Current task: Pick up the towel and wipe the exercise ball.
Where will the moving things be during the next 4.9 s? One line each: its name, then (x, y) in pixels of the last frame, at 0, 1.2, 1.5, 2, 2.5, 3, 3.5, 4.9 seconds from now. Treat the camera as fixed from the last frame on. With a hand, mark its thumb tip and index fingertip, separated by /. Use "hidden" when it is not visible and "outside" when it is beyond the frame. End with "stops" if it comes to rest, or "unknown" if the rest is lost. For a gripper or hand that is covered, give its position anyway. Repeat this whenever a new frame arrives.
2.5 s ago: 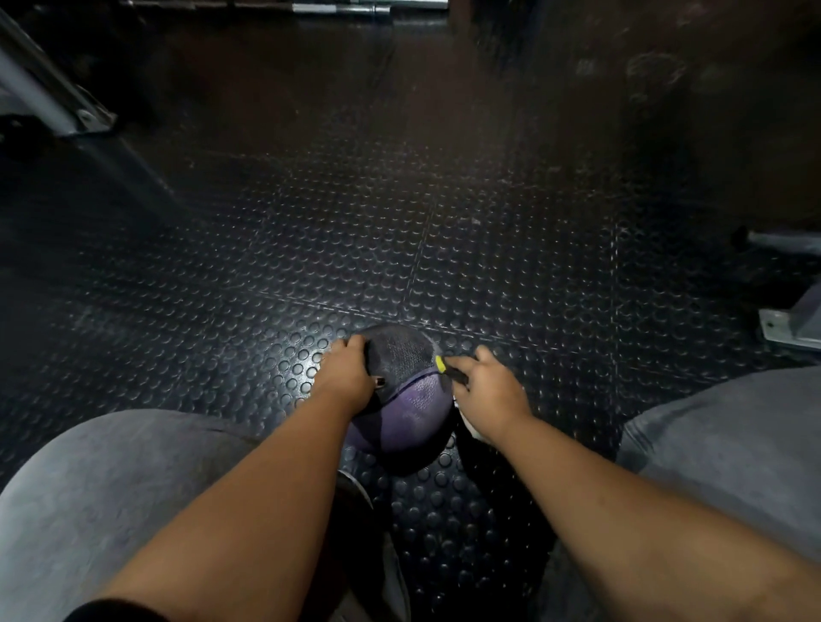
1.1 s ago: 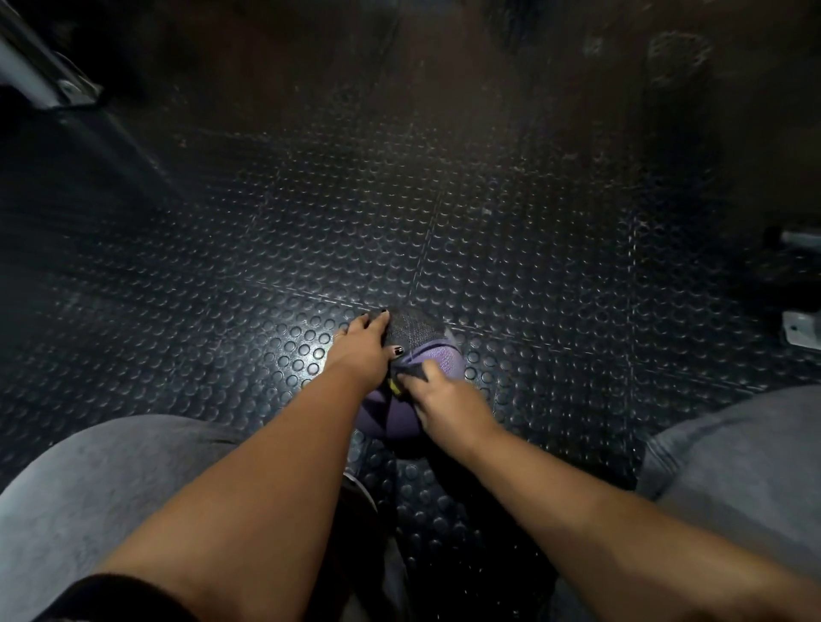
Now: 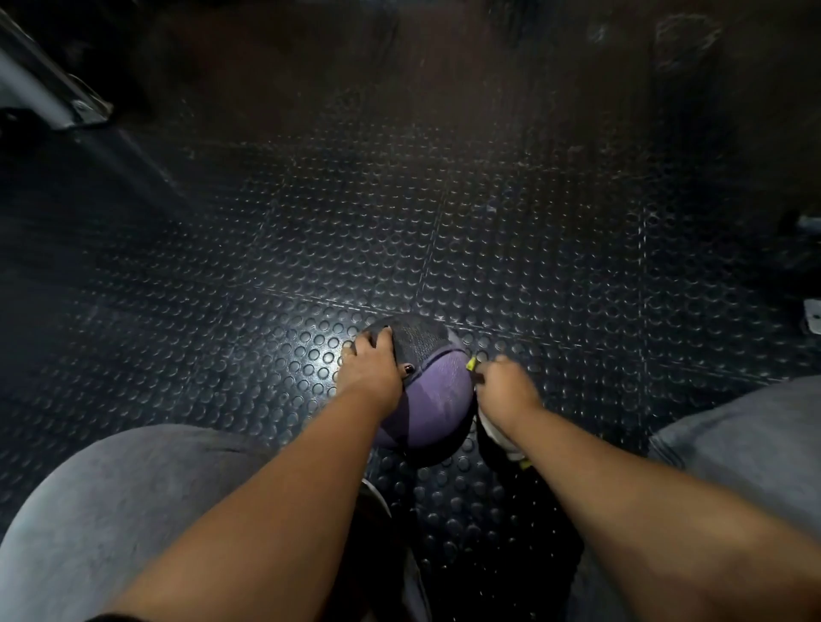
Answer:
purple and black medicine ball: (414, 381) (409, 372) (406, 371) (396, 375) (392, 377) (380, 377) (385, 381) (361, 378)
white, gray and yellow towel: (490, 421) (445, 373) (470, 441) (419, 366) (487, 441) (426, 423) (470, 435) (397, 390)
left hand: (404, 363)/(384, 325) (404, 344)/(370, 337) (388, 343)/(356, 339) (377, 352)/(341, 347) (373, 348)/(346, 347) (374, 371)/(340, 358) (377, 374)/(347, 356) (368, 372)/(297, 359)
right hand: (482, 377)/(476, 371) (452, 370)/(449, 347) (471, 392)/(468, 392) (426, 370)/(423, 351) (485, 398)/(480, 393) (433, 372)/(430, 370) (472, 399)/(467, 395) (395, 382)/(390, 350)

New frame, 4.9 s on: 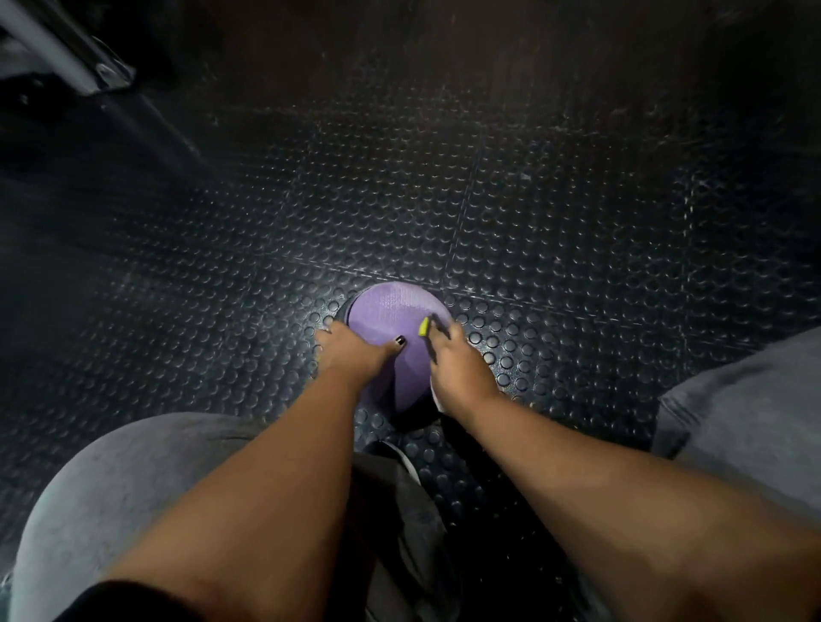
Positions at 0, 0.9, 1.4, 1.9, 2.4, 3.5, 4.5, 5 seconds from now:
purple and black medicine ball: (395, 346) (393, 339) (398, 342) (401, 342) (403, 350) (411, 355) stops
white, gray and yellow towel: (432, 359) (429, 388) (452, 393) (437, 381) (479, 381) (445, 344) (454, 334) (481, 374)
left hand: (404, 340)/(332, 326) (397, 324)/(337, 322) (411, 338)/(346, 326) (411, 335)/(348, 320) (414, 360)/(351, 326) (438, 382)/(387, 338) (446, 389)/(393, 345) (441, 395)/(393, 346)
right hand: (430, 350)/(425, 319) (427, 335)/(427, 329) (459, 351)/(456, 347) (437, 391)/(424, 352) (477, 356)/(469, 330) (456, 359)/(438, 321) (461, 337)/(446, 308) (475, 327)/(462, 316)

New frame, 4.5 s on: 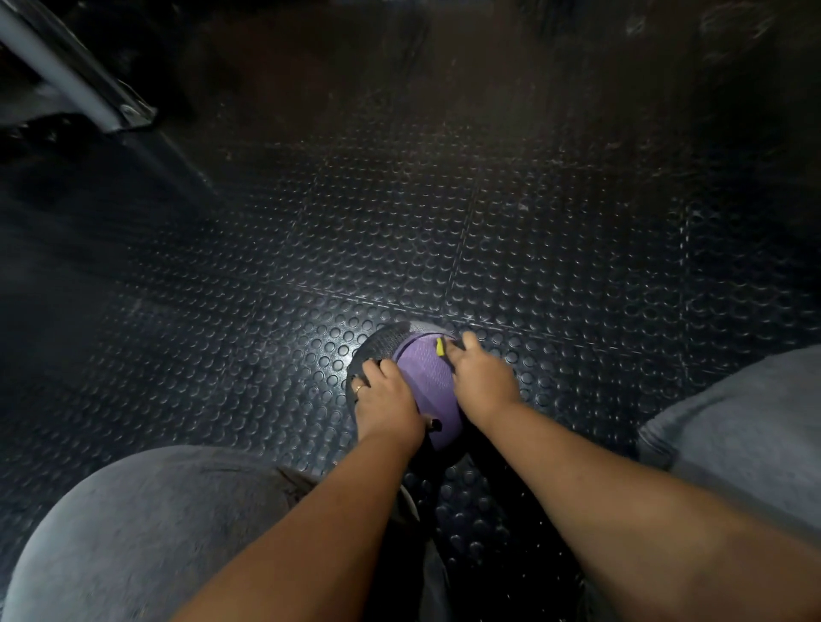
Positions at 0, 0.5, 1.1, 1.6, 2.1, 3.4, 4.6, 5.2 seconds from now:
purple and black medicine ball: (409, 385) (409, 386) (413, 387) (410, 388) (414, 385) (396, 363) (393, 368) (386, 373)
white, gray and yellow towel: (450, 363) (478, 403) (492, 410) (426, 358) (487, 417) (437, 350) (472, 423) (423, 378)
left hand: (443, 418)/(390, 374) (437, 425)/(390, 375) (442, 425)/(395, 373) (438, 430)/(388, 376) (442, 425)/(392, 368) (414, 379)/(375, 323) (410, 387)/(366, 347) (406, 393)/(355, 352)
right hand: (457, 366)/(443, 337) (471, 356)/(459, 345) (483, 364)/(473, 354) (428, 357)/(414, 342) (484, 366)/(477, 362) (441, 347)/(426, 322) (467, 391)/(458, 381) (421, 370)/(413, 339)

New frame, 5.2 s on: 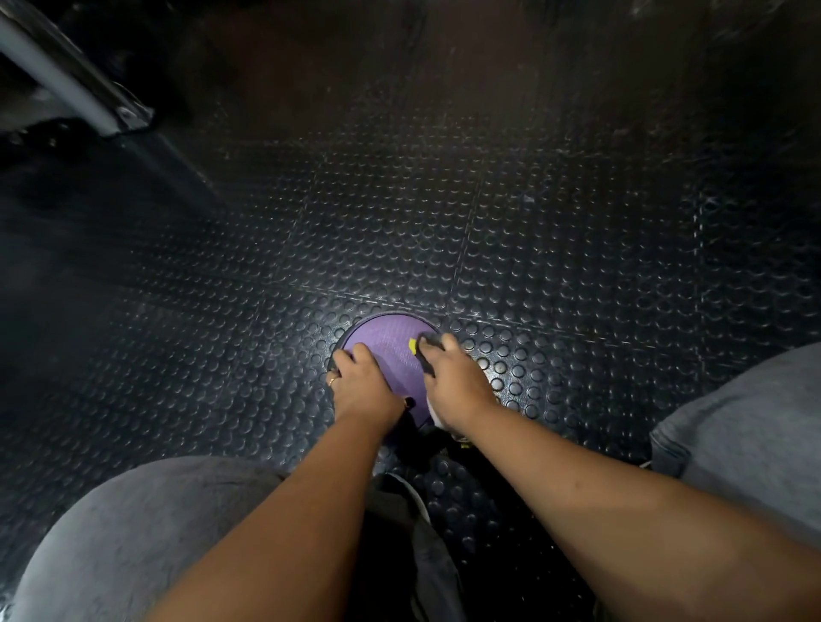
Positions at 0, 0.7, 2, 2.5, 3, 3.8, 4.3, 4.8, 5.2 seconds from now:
purple and black medicine ball: (393, 376) (397, 377) (404, 381) (397, 379) (401, 377) (406, 368) (414, 381) (430, 400) (436, 411)
white, gray and yellow towel: (430, 380) (452, 358) (460, 371) (447, 368) (483, 442) (454, 381) (506, 390) (433, 380) (463, 373)
left hand: (413, 396)/(360, 355) (417, 408)/(373, 355) (433, 409)/(385, 357) (417, 407)/(369, 361) (426, 393)/(372, 352) (438, 383)/(384, 331) (416, 362)/(376, 355) (442, 401)/(384, 380) (464, 427)/(394, 391)
right hand: (428, 371)/(419, 339) (458, 347)/(442, 314) (474, 377)/(467, 351) (442, 341)/(432, 326) (473, 397)/(464, 376) (467, 398)/(451, 352) (511, 348)/(508, 319) (425, 377)/(417, 363) (483, 378)/(453, 353)

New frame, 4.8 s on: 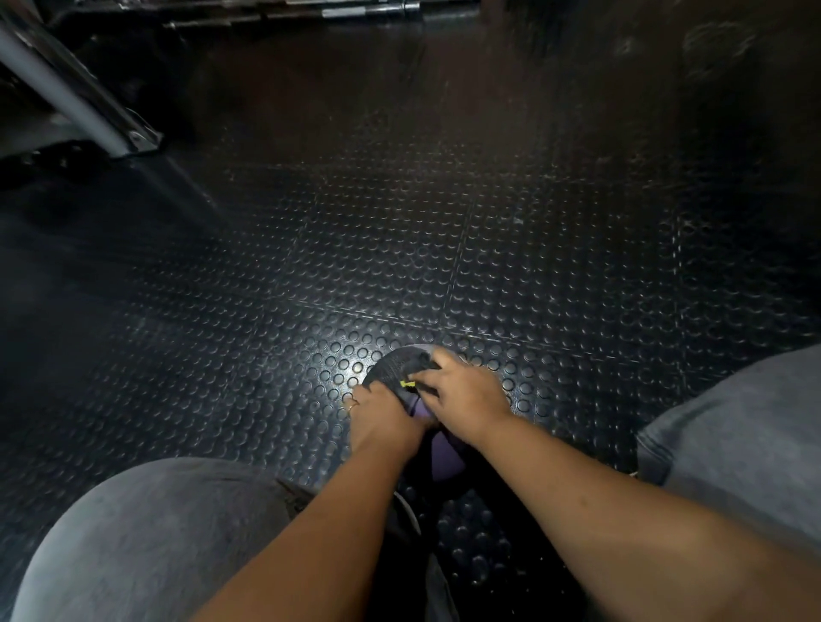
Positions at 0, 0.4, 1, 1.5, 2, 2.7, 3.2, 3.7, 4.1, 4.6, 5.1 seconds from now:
purple and black medicine ball: (421, 409) (426, 420) (420, 420) (424, 423) (423, 421) (423, 426) (422, 427) (424, 431) stops
white, gray and yellow towel: (423, 389) (452, 383) (440, 398) (450, 383) (448, 412) (463, 386) (440, 396) (499, 442) (432, 403) (453, 419) (447, 405)
left hand: (431, 410)/(377, 390) (452, 434)/(385, 400) (439, 438)/(372, 383) (454, 446)/(380, 391) (439, 428)/(378, 385) (456, 456)/(384, 397) (441, 446)/(379, 401) (450, 469)/(380, 415) (454, 477)/(391, 418) (452, 487)/(388, 426) (451, 477)/(393, 416)
right hand: (416, 386)/(408, 373) (471, 388)/(442, 364) (443, 392)/(424, 373) (472, 388)/(456, 372) (453, 397)/(439, 376) (485, 381)/(468, 369) (448, 394)/(438, 379) (490, 395)/(478, 390) (434, 392)/(424, 378) (442, 392)/(433, 374) (442, 390)/(431, 379)

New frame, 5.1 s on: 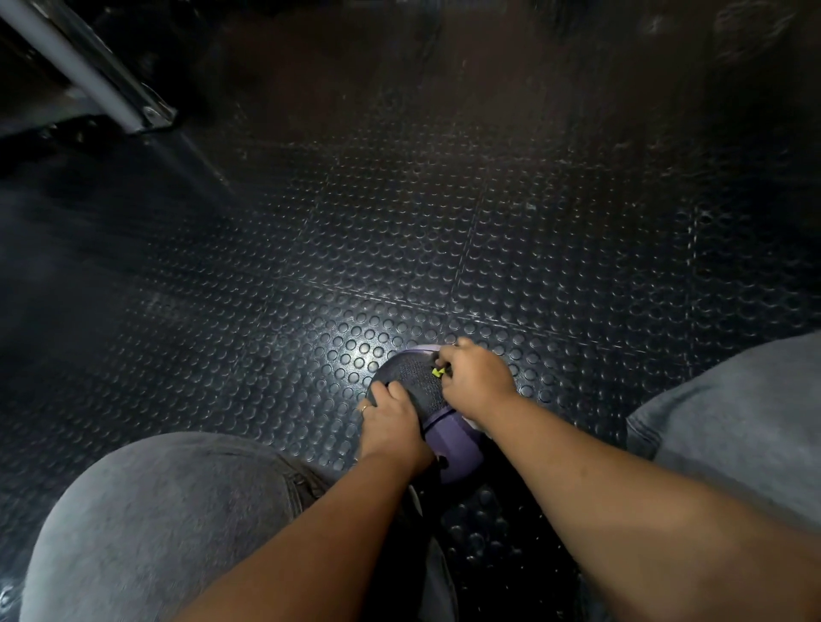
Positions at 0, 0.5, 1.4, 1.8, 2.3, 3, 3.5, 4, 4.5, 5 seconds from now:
purple and black medicine ball: (427, 414) (441, 410) (417, 408) (414, 402) (412, 408) (403, 395) (402, 392) (409, 390) stops
white, gray and yellow towel: (450, 386) (516, 423) (449, 371) (491, 417) (447, 377) (510, 416) (421, 363) (433, 367) (411, 360) (426, 367)
left hand: (452, 456)/(397, 395) (456, 449)/(414, 379) (437, 421)/(391, 364) (421, 402)/(382, 354) (409, 420)/(383, 359) (385, 374)/(372, 349) (397, 390)/(377, 345) (387, 376)/(377, 343) (390, 390)/(377, 351) (388, 370)/(374, 332)
right hand: (446, 371)/(436, 361) (509, 382)/(501, 373) (438, 343)/(422, 334) (464, 381)/(449, 370) (435, 346)/(417, 334) (487, 380)/(473, 364) (421, 359)/(408, 342) (428, 352)/(420, 335) (419, 357)/(410, 346) (427, 359)/(411, 348)

